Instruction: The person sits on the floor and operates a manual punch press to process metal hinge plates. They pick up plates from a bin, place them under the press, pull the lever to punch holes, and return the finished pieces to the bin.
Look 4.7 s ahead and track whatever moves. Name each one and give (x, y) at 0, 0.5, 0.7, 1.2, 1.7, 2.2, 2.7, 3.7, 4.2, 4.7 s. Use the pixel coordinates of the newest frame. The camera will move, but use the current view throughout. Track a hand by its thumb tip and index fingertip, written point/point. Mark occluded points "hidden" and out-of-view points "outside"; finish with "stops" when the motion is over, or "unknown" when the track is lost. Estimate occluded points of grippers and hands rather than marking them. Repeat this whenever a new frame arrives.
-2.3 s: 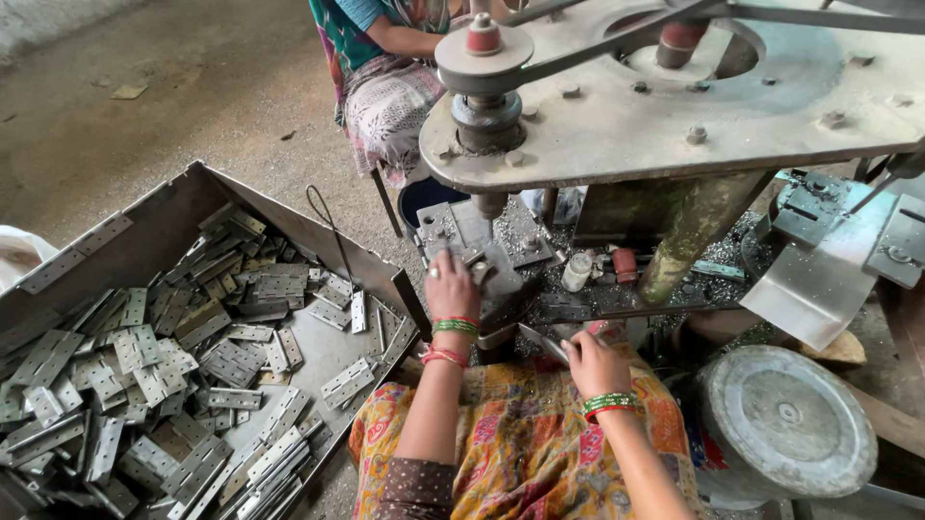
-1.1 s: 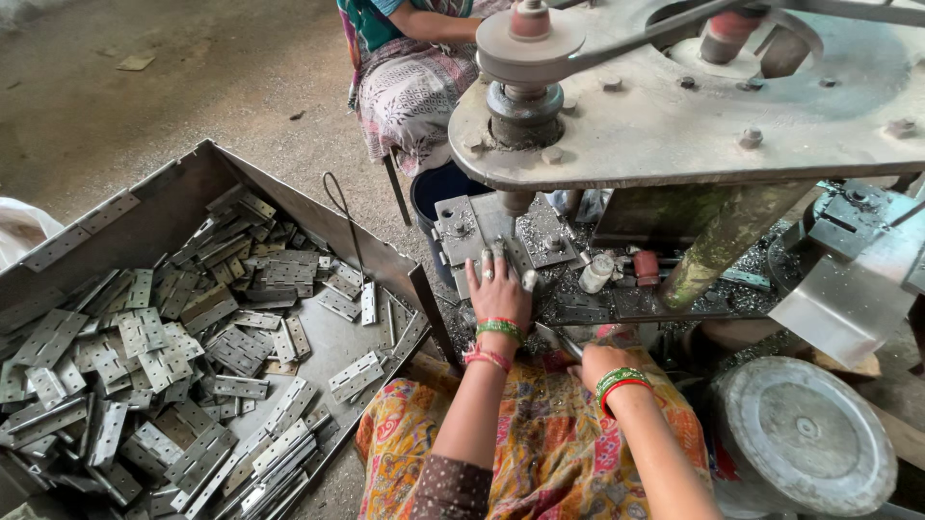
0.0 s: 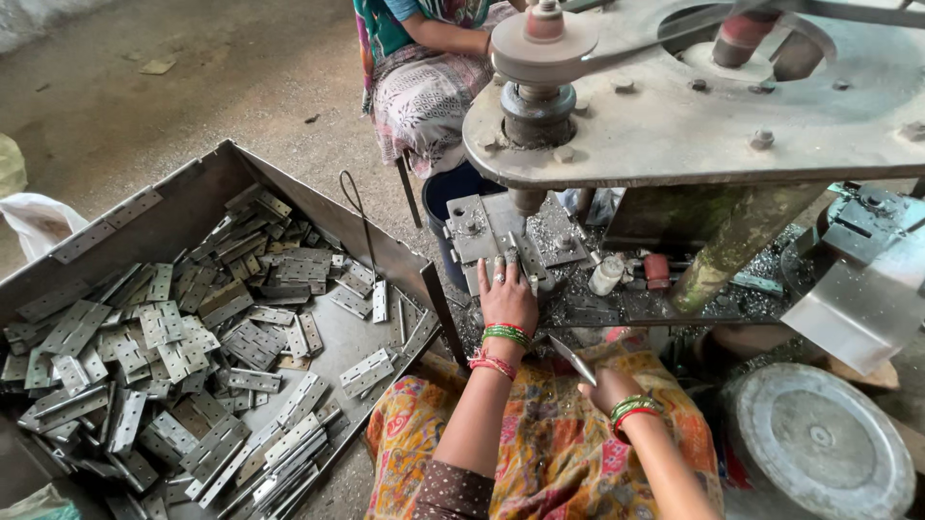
steel press lever handle: (572, 361) (572, 348) (567, 340) (569, 357) (573, 358) (576, 362) (586, 351) (573, 355) (568, 347) (572, 375)
metal hinge: (517, 254) (506, 236) (509, 244) (508, 238) (508, 225) (506, 224) stops
metal hinge: (366, 373) (366, 373) (366, 373) (366, 373) (366, 373) (366, 373) (373, 360) (427, 291) (518, 283) (514, 264)
left hand: (525, 287)/(518, 267) (522, 273)/(519, 270) (523, 278)/(518, 271) (518, 272)/(515, 265) (516, 273)/(516, 269) (526, 268)/(522, 266) (382, 368)/(372, 353) (426, 301)/(418, 277) (536, 313)/(520, 279) (527, 287)/(513, 269)
right hand: (581, 390)/(594, 396) (584, 378)/(601, 377) (583, 366)/(597, 362) (575, 380)/(591, 380) (582, 389)/(597, 390) (588, 385)/(603, 385) (590, 373)/(616, 370) (579, 383)/(601, 373) (579, 376)/(598, 363) (579, 396)/(594, 401)

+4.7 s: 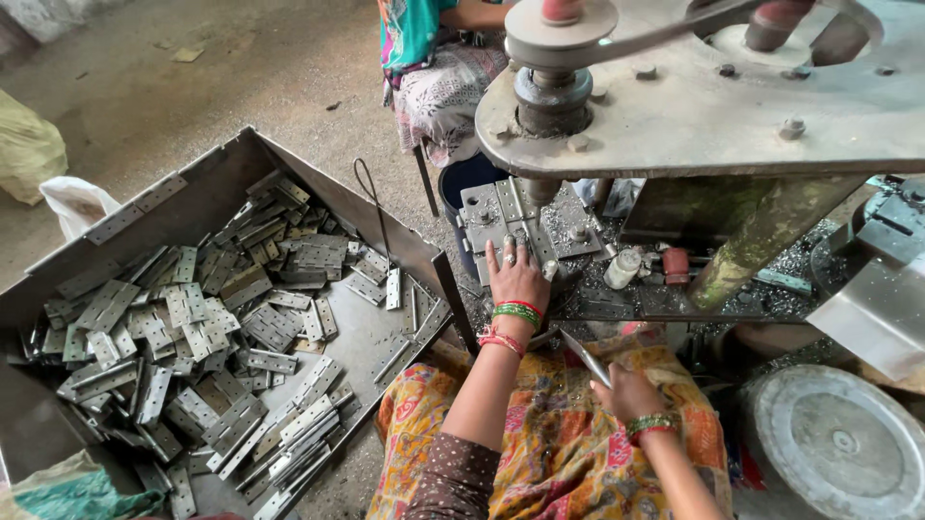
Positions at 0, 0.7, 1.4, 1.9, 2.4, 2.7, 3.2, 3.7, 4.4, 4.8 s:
steel press lever handle: (585, 358) (587, 352) (587, 341) (589, 346) (601, 326) (597, 330) (599, 330) (596, 333) (595, 326) (596, 340)
metal hinge: (526, 243) (525, 227) (522, 212) (520, 202) (557, 259) (545, 232) (530, 255) (542, 244) (544, 239) (544, 236)
left hand: (540, 268)/(527, 250) (531, 261)/(527, 252) (529, 249)/(527, 244) (530, 242)/(529, 239) (556, 292)/(555, 278) (547, 243)/(544, 238) (520, 266)/(497, 239) (553, 269)/(539, 248) stops
right hand: (591, 379)/(606, 385) (597, 380)/(612, 376) (594, 365)/(611, 365) (599, 375)/(617, 377) (621, 318)/(637, 312) (621, 322)/(634, 314) (620, 325)/(629, 321) (617, 330)/(625, 332) (596, 345)/(621, 352) (602, 366)/(622, 369)

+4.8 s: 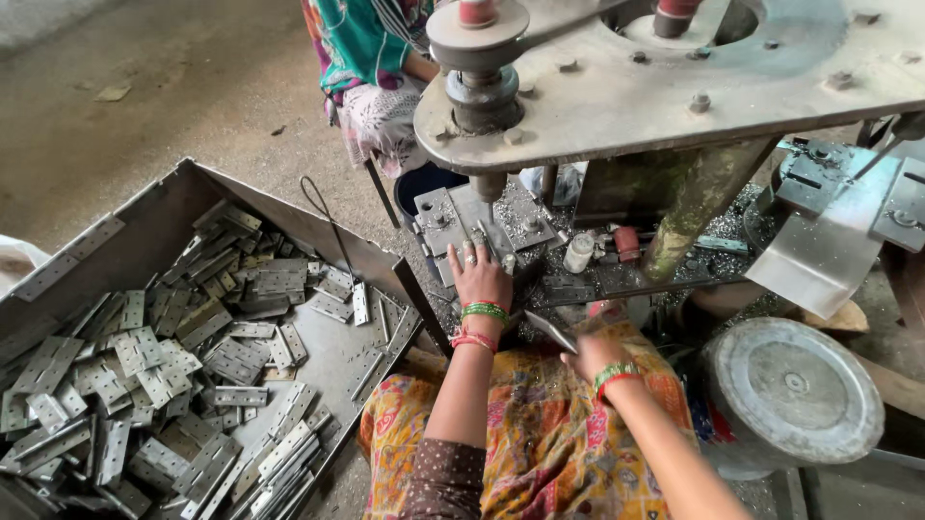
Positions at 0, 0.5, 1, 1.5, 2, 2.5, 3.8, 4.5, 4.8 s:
metal hinge: (486, 240) (478, 233) (474, 228) (466, 220) (467, 210) stops
metal hinge: hidden hidden hidden hidden hidden hidden (378, 305) (460, 276) (459, 278)
left hand: (499, 266)/(490, 251) (496, 269)/(490, 265) (490, 256)/(484, 250) (481, 250)/(475, 243) (484, 249)/(482, 248) (371, 344)/(359, 339) (366, 330)/(373, 303) (450, 305)/(439, 270) (490, 314)/(476, 288)

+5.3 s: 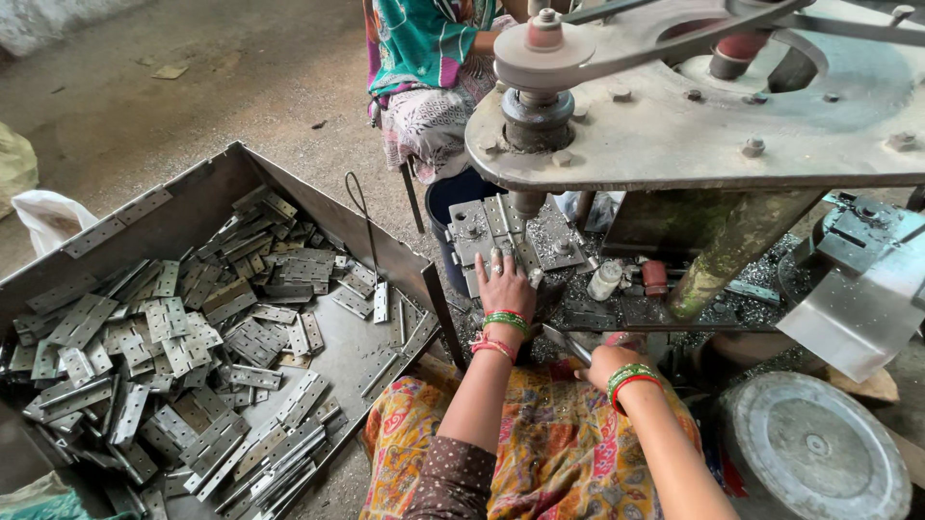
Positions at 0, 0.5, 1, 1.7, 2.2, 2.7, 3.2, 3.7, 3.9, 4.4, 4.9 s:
metal hinge: (516, 254) (516, 251) (513, 243) (510, 233) (506, 222) (507, 221) (557, 294) (519, 267) (519, 269) (527, 258) (522, 250)
left hand: (522, 276)/(517, 261) (525, 278)/(518, 271) (523, 277)/(517, 271) (517, 267)/(515, 262) (513, 261)/(513, 255) (514, 257)/(513, 251) (550, 315)/(542, 304) (523, 281)/(510, 260) (513, 291)/(489, 261) (528, 278)/(520, 262) (524, 280)/(520, 268)
right hand: (580, 375)/(601, 372) (576, 373)/(599, 377) (577, 380)/(597, 380) (581, 365)/(600, 364) (579, 368)/(597, 367) (577, 378)/(600, 382) (596, 332)/(614, 328) (596, 336)/(611, 341) (595, 338)/(608, 343) (582, 353)/(605, 351) (580, 378)/(602, 372)

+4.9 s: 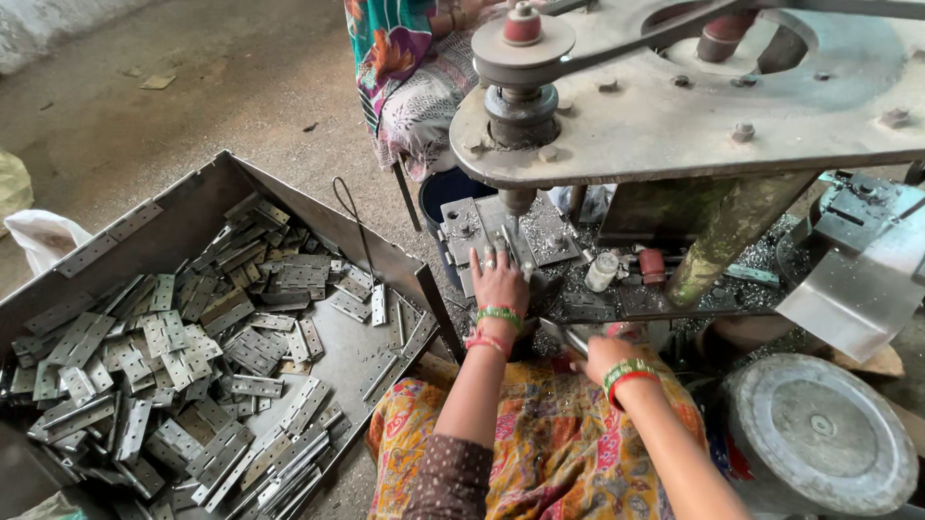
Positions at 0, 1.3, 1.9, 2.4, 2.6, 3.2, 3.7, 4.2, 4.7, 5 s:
steel press lever handle: (565, 337) (572, 362) (571, 353) (568, 352) (570, 347) (568, 345) (582, 338) (568, 336) stops
metal hinge: (509, 246) (504, 244) (501, 226) (496, 221) (495, 212) stops
metal hinge: hidden hidden hidden hidden hidden hidden (313, 432) (339, 364) (494, 256) (517, 267)
left hand: (514, 275)/(510, 264) (511, 274)/(508, 266) (508, 261)/(505, 254) (505, 261)/(506, 261) (503, 249)/(505, 251) (485, 277)/(491, 260) (317, 448)/(313, 416) (332, 374)/(333, 358) (498, 280)/(492, 247) (528, 303)/(503, 276)
right hand: (574, 370)/(596, 363) (576, 382)/(599, 385) (577, 374)/(596, 379) (574, 374)/(595, 373) (575, 375)/(596, 377) (574, 374)/(601, 376) (584, 360)/(613, 358) (573, 360)/(599, 359) stops

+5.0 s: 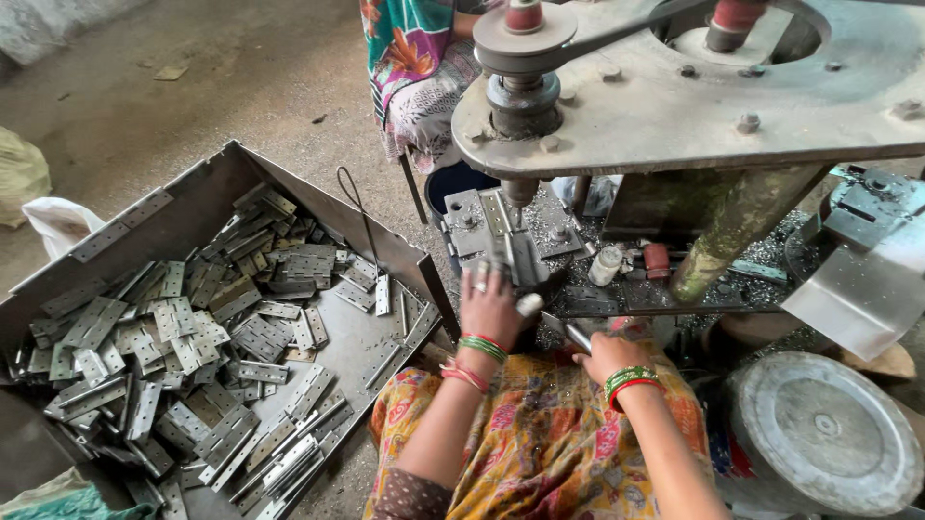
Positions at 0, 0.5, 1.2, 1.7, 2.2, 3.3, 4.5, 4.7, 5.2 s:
metal hinge: (517, 260) (512, 253) (504, 239) (500, 239) (494, 219) (521, 267) (534, 274) (528, 286) (506, 245)
left hand: (529, 296)/(504, 269) (522, 280)/(516, 274) (515, 268)/(509, 267) (513, 275)/(510, 261) (504, 255)/(504, 253) (536, 285)/(514, 262) (531, 298)/(528, 286) (526, 290)/(519, 286) (513, 265)/(513, 247)
right hand: (577, 359)/(597, 354) (573, 357)/(595, 350) (577, 358)/(595, 360) (572, 368)/(591, 364) (574, 365)/(592, 366) (589, 321)/(605, 324) stops

